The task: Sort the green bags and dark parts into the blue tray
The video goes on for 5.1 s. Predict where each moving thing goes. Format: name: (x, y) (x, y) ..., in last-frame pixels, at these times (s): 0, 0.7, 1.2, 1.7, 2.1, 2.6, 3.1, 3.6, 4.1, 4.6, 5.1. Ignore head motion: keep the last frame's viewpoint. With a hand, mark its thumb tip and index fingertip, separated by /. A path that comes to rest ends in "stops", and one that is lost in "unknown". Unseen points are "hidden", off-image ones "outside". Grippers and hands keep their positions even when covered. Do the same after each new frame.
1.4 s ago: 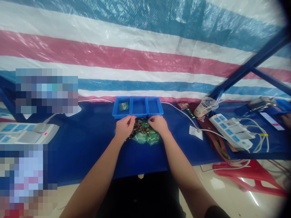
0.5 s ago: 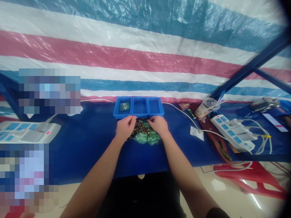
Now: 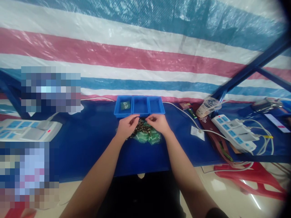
right hand: (147, 120)/(148, 121) (144, 120)/(144, 118) stops

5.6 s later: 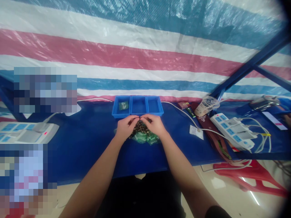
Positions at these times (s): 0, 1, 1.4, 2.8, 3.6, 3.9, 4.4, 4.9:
left hand: (138, 120)/(138, 118) (138, 120)/(138, 117) (139, 120)/(139, 118) (132, 117)/(133, 115) (138, 121)/(138, 120) stops
right hand: (142, 120)/(140, 118) (143, 119)/(141, 118) (142, 120)/(138, 118) (147, 132)/(145, 127) (143, 121)/(142, 119) (141, 122)/(140, 118) stops

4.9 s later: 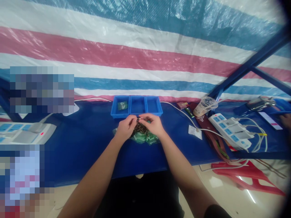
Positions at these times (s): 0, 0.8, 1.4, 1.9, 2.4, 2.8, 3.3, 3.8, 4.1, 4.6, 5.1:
right hand: (139, 121)/(139, 117) (141, 121)/(140, 117) (140, 121)/(139, 118) (140, 121)/(140, 117) (140, 121)/(140, 118) (140, 121)/(140, 117) (140, 121)/(140, 117) (140, 121)/(139, 118) (144, 117)/(143, 115) (148, 118)/(146, 117) (148, 129)/(147, 126)

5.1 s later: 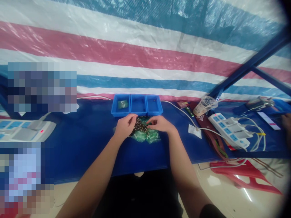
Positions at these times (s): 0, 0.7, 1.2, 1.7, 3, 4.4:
small dark part: (147, 126) (142, 118) (140, 118) stops
left hand: (135, 118)/(137, 117) (140, 122)/(140, 117) (139, 120)/(138, 119) (139, 120)/(139, 118) stops
right hand: (148, 128)/(147, 125) (143, 119)/(145, 118) (142, 119)/(142, 118) (141, 119)/(143, 118) (142, 120)/(141, 116) (141, 120)/(141, 116)

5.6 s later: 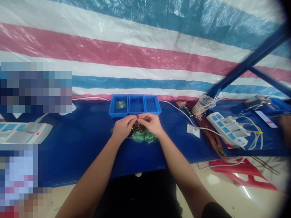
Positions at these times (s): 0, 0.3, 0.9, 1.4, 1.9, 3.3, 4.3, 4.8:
right hand: (139, 121)/(138, 117) (139, 120)/(139, 117) (139, 121)/(138, 117) (138, 121)/(138, 117) (139, 120)/(138, 117) (139, 120)/(139, 116) (147, 126)/(145, 120) (145, 128)/(143, 125)

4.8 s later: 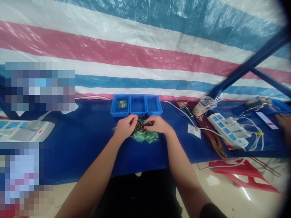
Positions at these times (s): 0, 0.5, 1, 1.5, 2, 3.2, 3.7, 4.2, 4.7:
small dark part: (144, 126) (143, 122) (141, 120) (139, 118) stops
right hand: (146, 128)/(145, 125) (146, 124)/(144, 124) (144, 122)/(142, 121) (141, 121)/(140, 117) stops

